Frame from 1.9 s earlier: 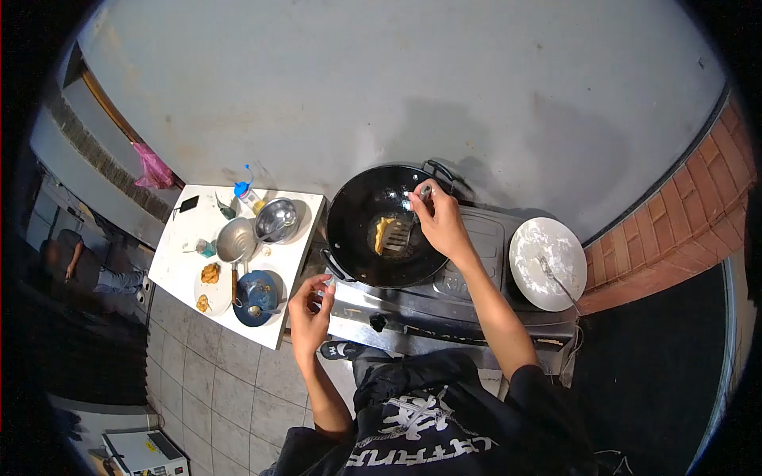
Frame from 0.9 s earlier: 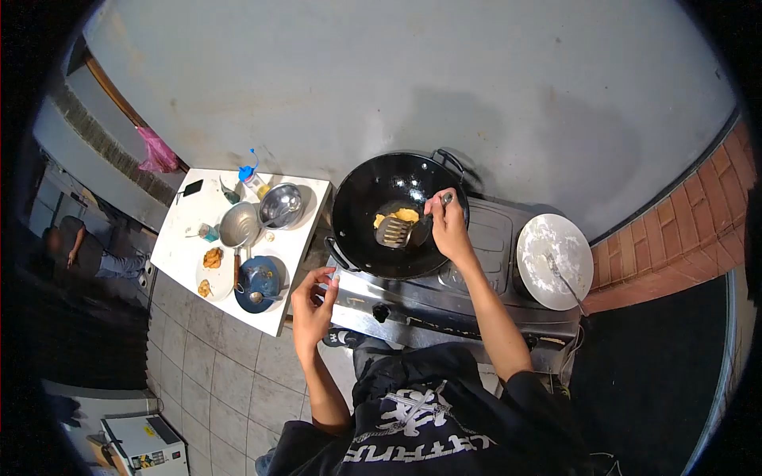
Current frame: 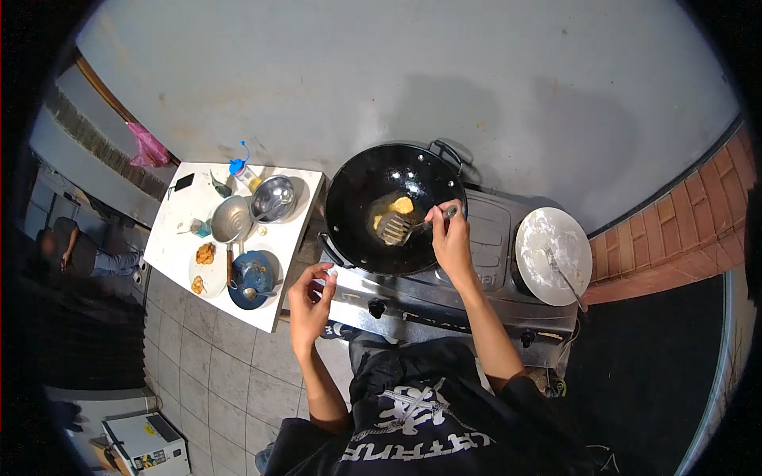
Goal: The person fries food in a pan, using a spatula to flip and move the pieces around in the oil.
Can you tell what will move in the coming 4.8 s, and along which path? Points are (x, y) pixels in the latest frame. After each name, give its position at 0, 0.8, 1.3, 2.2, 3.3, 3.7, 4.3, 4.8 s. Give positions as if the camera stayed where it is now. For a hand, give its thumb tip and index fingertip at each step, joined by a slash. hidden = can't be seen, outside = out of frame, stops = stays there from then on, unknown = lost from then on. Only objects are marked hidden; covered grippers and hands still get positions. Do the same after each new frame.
slotted metal spatula: (414, 226) (425, 215) (413, 223) (426, 221) (421, 200) (419, 197) (398, 191) (392, 211)
smaller golden fritter: (401, 206) (401, 206) (401, 206) (401, 206) (378, 198) (376, 199) (366, 200) (364, 199)
left hand: (334, 276)/(332, 266) (334, 277)/(331, 268) (328, 262)/(319, 256) (312, 235)/(306, 232) (312, 242)/(307, 237) (318, 238)/(314, 233) (323, 246)/(317, 246) (321, 246)/(316, 247)
right hand: (436, 208)/(437, 212) (445, 202)/(447, 205) (426, 208)/(430, 213) (439, 205)/(442, 209) (435, 184)/(436, 188) (428, 188)/(431, 191) (407, 189)/(410, 188) (402, 201)/(409, 201)

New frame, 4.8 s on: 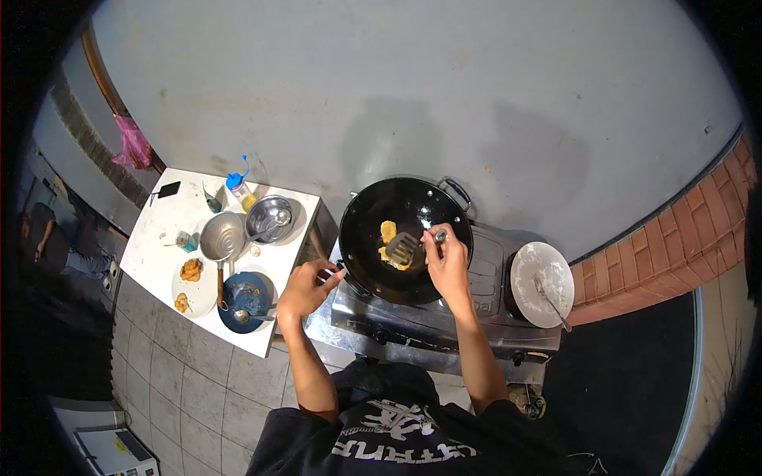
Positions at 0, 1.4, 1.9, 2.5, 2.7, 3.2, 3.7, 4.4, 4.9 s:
slotted metal spatula: (414, 244) (436, 260) (432, 259) (433, 262) (434, 253) (427, 231) (408, 229) (438, 257) (434, 254)
smaller golden fritter: (388, 231) (391, 237) (390, 239) (392, 238) (397, 241) (393, 244) (380, 253) (391, 251) (386, 252)
left hand: (343, 274)/(334, 274) (363, 279)/(351, 282) (349, 283)/(338, 289) (355, 284)/(343, 291) (351, 286)/(340, 292) (332, 287)/(322, 292) (335, 280)/(328, 282) (345, 275)/(337, 278) (347, 274)/(340, 275)
right hand: (425, 235)/(430, 235) (460, 247)/(460, 250) (452, 248)/(454, 251) (453, 252)/(455, 255) (448, 250)/(451, 250) (437, 222)/(437, 222) (427, 224)/(424, 225) (456, 246)/(457, 248) (461, 237)/(462, 241)

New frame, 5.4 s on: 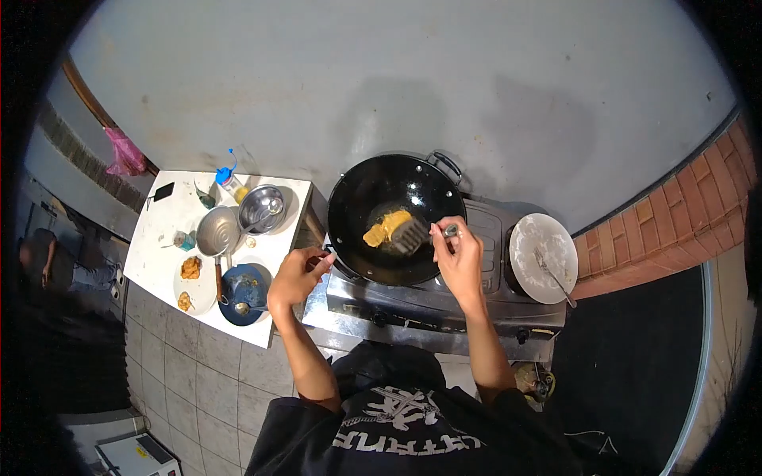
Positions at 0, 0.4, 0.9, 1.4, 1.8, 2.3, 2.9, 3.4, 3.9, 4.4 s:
slotted metal spatula: (424, 234) (405, 245) (398, 238) (410, 222) (392, 223) (400, 228) (409, 230) (398, 230) (418, 236) (406, 229)
smaller golden fritter: (376, 234) (377, 236) (375, 219) (373, 224) (364, 223) (365, 231) (378, 232) (365, 239) (380, 232) (377, 234)
left hand: (335, 257)/(329, 258) (334, 258)/(326, 265) (328, 262)/(322, 268) (328, 265)/(323, 269) (327, 269)/(321, 273) (324, 268)/(318, 272) (336, 262)/(328, 266) stops
right hand: (434, 227)/(438, 230) (418, 216)/(421, 224) (428, 218)/(426, 222) (421, 223)/(423, 218) (403, 227)/(405, 220) (421, 233)/(421, 231) (415, 255)/(417, 242) (420, 243)/(420, 240) (432, 250)/(435, 241) (419, 245)/(421, 239)

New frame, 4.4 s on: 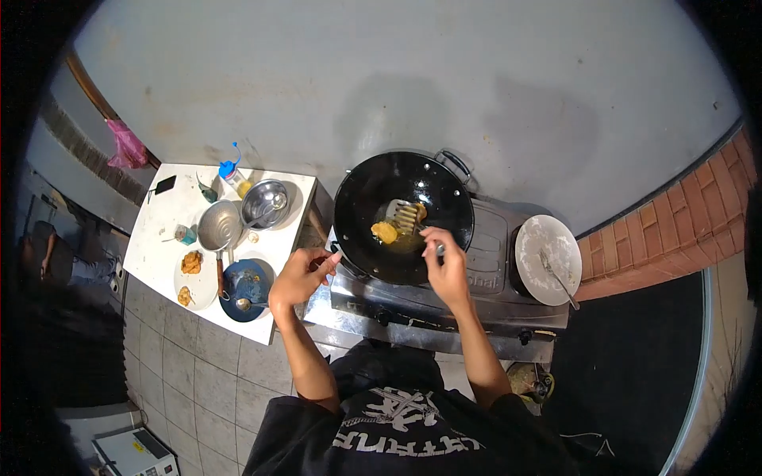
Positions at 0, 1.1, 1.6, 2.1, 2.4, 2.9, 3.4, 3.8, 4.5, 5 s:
slotted metal spatula: (414, 227) (413, 233) (408, 239) (412, 246) (416, 231) (415, 240) (419, 228) (414, 236) stops
smaller golden fritter: (385, 232) (375, 236) (373, 236) (376, 235) (383, 237) (379, 239) (386, 235) (381, 236) (370, 236) (362, 230)
right hand: (427, 244)/(429, 238) (433, 241)/(432, 239) (425, 252)/(426, 246) (429, 257)/(429, 251) (428, 246)/(429, 238) (423, 258)/(424, 250) (430, 249)/(432, 238) (425, 255)/(427, 245) (444, 249)/(441, 246) (446, 245)/(443, 242)

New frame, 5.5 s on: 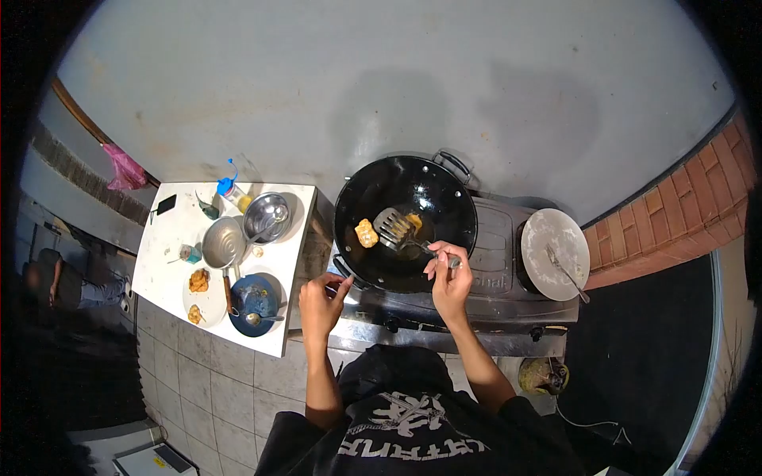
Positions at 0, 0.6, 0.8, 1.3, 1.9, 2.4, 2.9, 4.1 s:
slotted metal spatula: (414, 242) (404, 248) (411, 257) (413, 270) stops
smaller golden fritter: (366, 233) (374, 243) (385, 253) (388, 257) stops
right hand: (441, 253)/(438, 250) (423, 264)/(423, 258) (427, 278)/(428, 271) (420, 310)/(420, 305) (420, 313)/(421, 308) (420, 315)/(421, 310) (414, 319)/(416, 311) (416, 313)/(418, 307)

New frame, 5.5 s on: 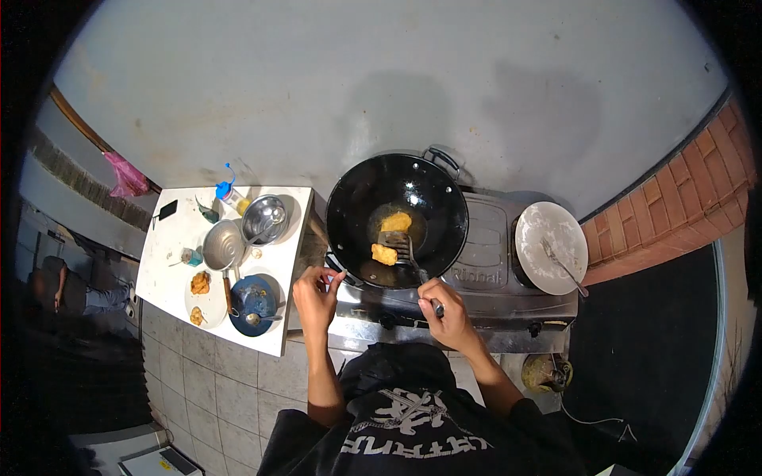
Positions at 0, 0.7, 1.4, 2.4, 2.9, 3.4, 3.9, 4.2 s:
left hand: (345, 275)/(333, 277) (345, 274)/(333, 276) (346, 274)/(333, 276) (342, 273)/(331, 276) (333, 272)/(322, 276) (329, 271)/(319, 276) (335, 273)/(324, 277) (337, 274)/(325, 276)
right hand: (421, 299)/(427, 300) (421, 291)/(430, 297) (431, 286)/(441, 301) (426, 287)/(435, 300) (424, 287)/(436, 301) (423, 296)/(433, 306) stops

